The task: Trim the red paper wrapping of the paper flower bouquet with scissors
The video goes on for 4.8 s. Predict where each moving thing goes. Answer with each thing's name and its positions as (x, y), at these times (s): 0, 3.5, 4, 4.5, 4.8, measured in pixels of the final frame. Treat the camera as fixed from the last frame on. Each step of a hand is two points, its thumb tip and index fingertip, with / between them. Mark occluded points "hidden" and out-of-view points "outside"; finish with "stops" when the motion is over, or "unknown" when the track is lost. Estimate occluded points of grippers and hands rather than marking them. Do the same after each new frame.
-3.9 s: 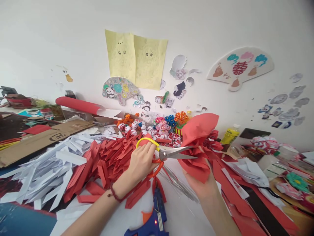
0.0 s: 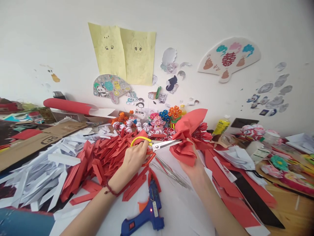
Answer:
paper flower bouquet in red wrapping: hidden (194, 132) (195, 132) (201, 122) (205, 114)
scissors with yellow and orange handles: (153, 147) (159, 144) (160, 145) (153, 139) (157, 139)
left hand: (146, 151)/(146, 149) (156, 147)/(152, 144) (157, 148)/(153, 145) (156, 144)/(152, 140) (161, 144)/(156, 145)

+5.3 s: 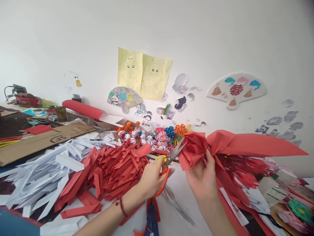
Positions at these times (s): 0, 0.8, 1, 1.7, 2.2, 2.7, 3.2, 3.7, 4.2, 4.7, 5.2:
paper flower bouquet in red wrapping: (220, 148) (227, 139) (229, 138) (227, 138) (227, 138) (226, 138) (222, 136) (220, 135) (217, 132) stops
scissors with yellow and orange handles: (167, 163) (177, 142) (178, 141) (177, 141) (177, 141) (177, 140) (177, 138) (176, 139) stops
left hand: (172, 169)/(166, 168) (182, 147)/(169, 151) (183, 146)/(170, 150) (185, 146)/(170, 151) (185, 146)/(170, 151) (179, 146)/(170, 146) (180, 145)/(169, 144) (179, 144)/(167, 144) (178, 143)/(169, 143) (179, 143)/(167, 144) (179, 144)/(167, 147)
right hand: (206, 149)/(199, 144) (213, 138)/(209, 135) (214, 137)/(210, 134) (213, 137)/(208, 134) (213, 137)/(210, 135) (215, 137)/(210, 135) (214, 136)/(209, 135) (214, 136)/(209, 135) (212, 135)/(208, 134) (210, 136)/(206, 134) (209, 136)/(207, 134)

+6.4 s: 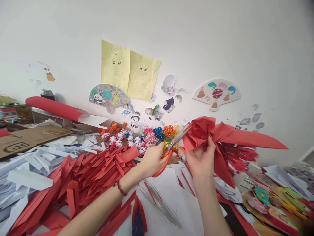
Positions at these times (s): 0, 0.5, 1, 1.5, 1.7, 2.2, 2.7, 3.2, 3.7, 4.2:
paper flower bouquet in red wrapping: (221, 138) (220, 138) (222, 138) (219, 138) (217, 138) (216, 138) (213, 139) (212, 136) (217, 138) (219, 139)
right hand: (209, 137)/(203, 131) (207, 138)/(201, 132) (208, 138)/(203, 133) (208, 138)/(201, 131) (208, 138)/(201, 131) (204, 139)/(199, 134) (203, 138)/(198, 135) (203, 138)/(198, 134) stops

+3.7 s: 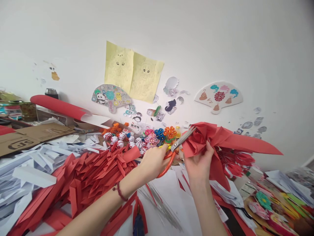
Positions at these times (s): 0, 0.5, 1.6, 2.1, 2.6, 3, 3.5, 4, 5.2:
paper flower bouquet in red wrapping: (220, 141) (222, 141) hidden (220, 130) (220, 135) (241, 148) (244, 153) (246, 156) (246, 158)
scissors with yellow and orange handles: (173, 148) (173, 149) (162, 136) (166, 140) (172, 148) (176, 153) (180, 155) stops
left hand: (177, 155)/(167, 157) (175, 156)/(165, 160) (166, 142)/(159, 140) (168, 146)/(163, 145) (174, 156)/(168, 152) (183, 158)/(174, 164) (186, 163)/(171, 168) (181, 163)/(171, 168) (184, 161)/(169, 168)

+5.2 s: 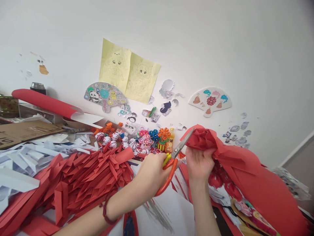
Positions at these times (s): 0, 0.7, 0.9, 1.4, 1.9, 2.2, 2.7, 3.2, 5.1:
paper flower bouquet in red wrapping: (233, 159) (228, 148) (227, 148) (227, 147) (225, 144) (219, 140) (222, 137) (208, 132) (194, 143)
scissors with yellow and orange handles: (173, 156) (175, 155) (173, 155) (172, 155) (169, 151) (164, 145) (159, 140) (152, 134) (161, 145)
left hand: (177, 162)/(163, 169) (172, 163)/(166, 165) (170, 162)/(164, 164) (170, 161)/(162, 166) (169, 157)/(159, 163) (164, 151)/(155, 157) (161, 146)/(151, 151) (156, 139)/(145, 146) (159, 149)/(154, 141)
right hand: (213, 144)/(208, 136) (217, 143)/(209, 136) (217, 142)/(208, 134) (216, 142)/(208, 136) (215, 140)/(208, 135) (206, 137)/(201, 134) (199, 139)/(197, 135) (187, 144)/(187, 143) (198, 149)/(199, 145)

